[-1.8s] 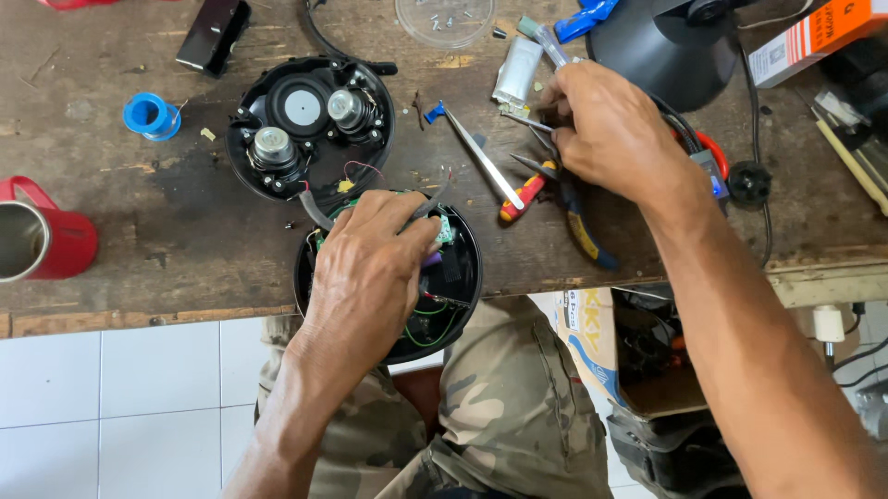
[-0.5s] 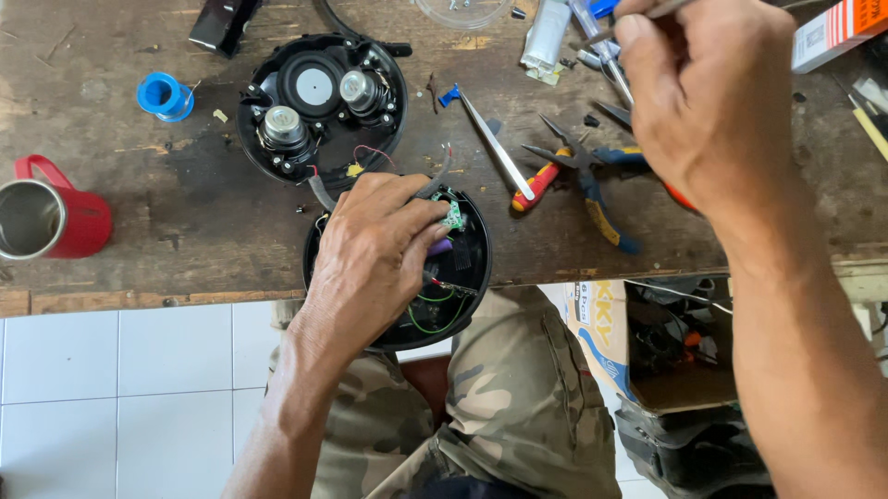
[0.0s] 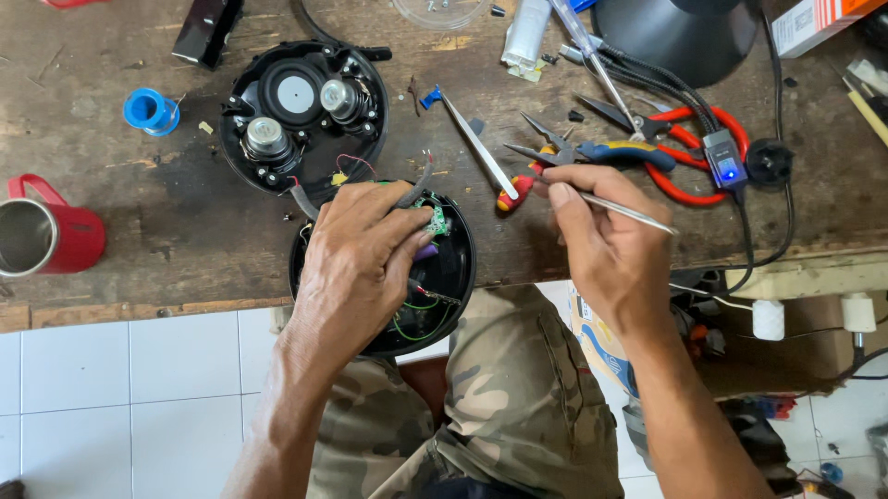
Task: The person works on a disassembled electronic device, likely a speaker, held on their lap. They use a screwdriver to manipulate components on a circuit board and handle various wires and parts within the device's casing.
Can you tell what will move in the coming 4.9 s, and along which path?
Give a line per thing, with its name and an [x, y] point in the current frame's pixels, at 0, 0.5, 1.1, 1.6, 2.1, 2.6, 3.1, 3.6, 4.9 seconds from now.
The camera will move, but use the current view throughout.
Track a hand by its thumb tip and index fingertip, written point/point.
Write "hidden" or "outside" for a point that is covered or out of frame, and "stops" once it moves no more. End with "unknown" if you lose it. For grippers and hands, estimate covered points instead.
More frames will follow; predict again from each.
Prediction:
thin metal pry tool: [605, 204] [529, 274] [518, 279] [509, 282] [515, 278] [529, 265] [532, 257] [529, 255] [537, 131]
right hand: [559, 188]/[545, 179] [498, 262]/[498, 248] [484, 262]/[482, 250] [480, 264]/[476, 254] [482, 262]/[479, 253] [492, 249]/[490, 237] [487, 244]/[483, 232] [486, 243]/[483, 231] [530, 136]/[508, 118]

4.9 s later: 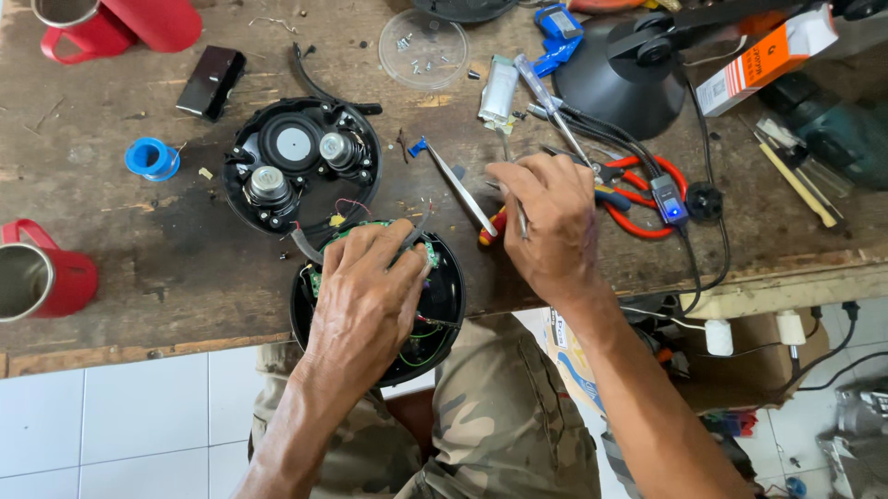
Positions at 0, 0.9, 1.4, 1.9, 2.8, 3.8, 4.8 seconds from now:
thin metal pry tool: [513, 180] [533, 139] stops
red and yellow screwdriver: [495, 225] [495, 225] [490, 209] [472, 210] [439, 250] [437, 229] [526, 221]
left hand: [423, 264]/[422, 258] [424, 263]/[423, 254] [419, 267]/[420, 259] [411, 272]/[412, 267] [411, 270]/[408, 269] [411, 270]/[411, 268] [426, 267]/[425, 251]
right hand: [506, 183]/[487, 168] [548, 229]/[529, 218] [490, 210]/[488, 192] [472, 227]/[494, 179] [446, 257]/[430, 233] [415, 251]/[407, 210] [513, 217]/[527, 214]

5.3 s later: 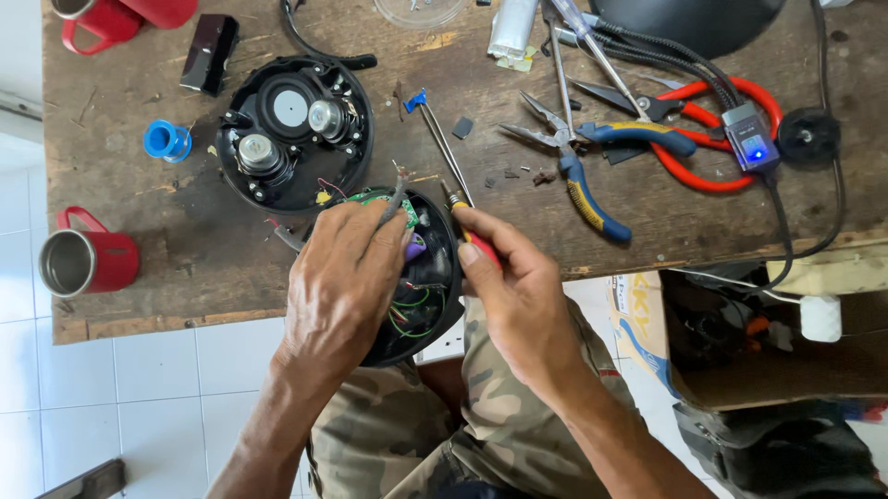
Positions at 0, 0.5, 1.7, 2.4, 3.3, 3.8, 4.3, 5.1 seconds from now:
red and yellow screwdriver: [473, 236] [457, 247] [462, 254] [475, 247] [480, 246] [466, 208] [426, 200] [444, 212]
round black speaker casing with battery and wires: [384, 277] [367, 280] [376, 280] [381, 285] [382, 289] stops
green circuit board: [405, 213] [382, 212] [388, 213] [402, 220] [380, 234] [358, 257] [348, 251] [362, 256]
left hand: [408, 237]/[405, 215] [382, 234]/[381, 209] [395, 237]/[393, 213] [412, 241]/[417, 217] [363, 256]/[349, 207] [335, 326]/[301, 269] [318, 310]/[317, 293] [338, 313]/[317, 299]
right hand: [465, 250]/[457, 211] [415, 282]/[432, 214] [437, 280]/[439, 225] [461, 269]/[453, 225] [462, 266]/[459, 223] [441, 217]/[438, 207] [425, 242]/[410, 219] [427, 239]/[433, 230]

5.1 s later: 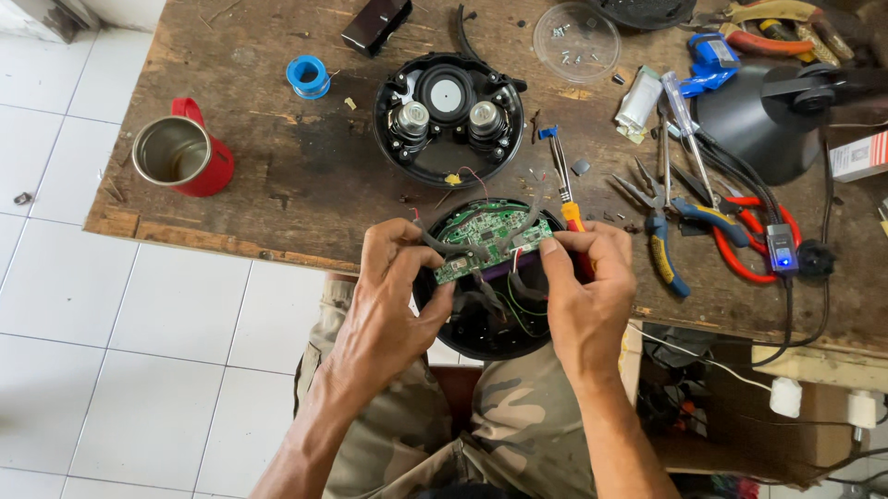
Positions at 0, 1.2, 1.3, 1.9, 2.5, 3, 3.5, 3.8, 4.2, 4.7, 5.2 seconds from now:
red and yellow screwdriver: [574, 226] [598, 252] [598, 255] [617, 213] [610, 249] [593, 279] [591, 226] [585, 224] [615, 236] [601, 241] [604, 242]
green circuit board: [490, 240] [529, 244] [530, 246] [532, 240] [518, 267] [504, 284] [502, 284] [503, 281] [498, 272] [545, 290] [542, 290]
left hand: [449, 284]/[437, 265] [429, 277]/[468, 221] [428, 275]/[467, 226] [431, 271]/[475, 242] [440, 288]/[470, 219] [426, 297]/[486, 246] [429, 290]/[486, 246] [429, 295]/[484, 245] [430, 292]/[479, 239] [524, 242]/[532, 257] [542, 250]/[541, 247]
right hand: [550, 244]/[555, 239] [589, 287]/[589, 287] [589, 288]/[589, 287] [567, 260]/[588, 209] [555, 282]/[583, 254] [584, 301]/[573, 302] [563, 250]/[561, 235] [560, 246]/[558, 236] [586, 257]/[583, 234] [577, 252]/[575, 230] [577, 251]/[577, 226]

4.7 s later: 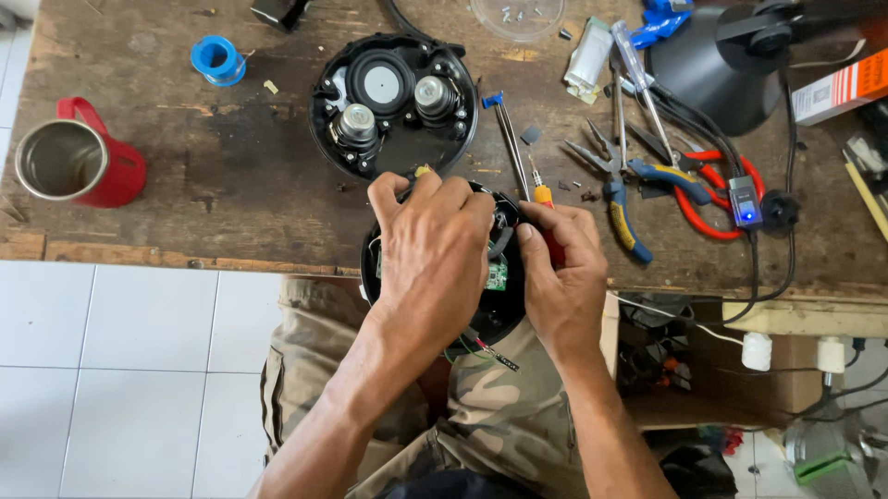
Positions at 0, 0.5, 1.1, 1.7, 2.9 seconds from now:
red and yellow screwdriver: [547, 215] [549, 216] [550, 215] [574, 208] [567, 196]
left hand: [465, 223]/[475, 239] [491, 229]/[490, 226] [494, 228]/[491, 234] [490, 231]/[490, 222] [481, 219]/[495, 211]
right hand: [527, 228]/[522, 204] [527, 226]/[525, 200] [527, 228]/[525, 201] [548, 217]/[548, 190] [641, 237]/[681, 191]

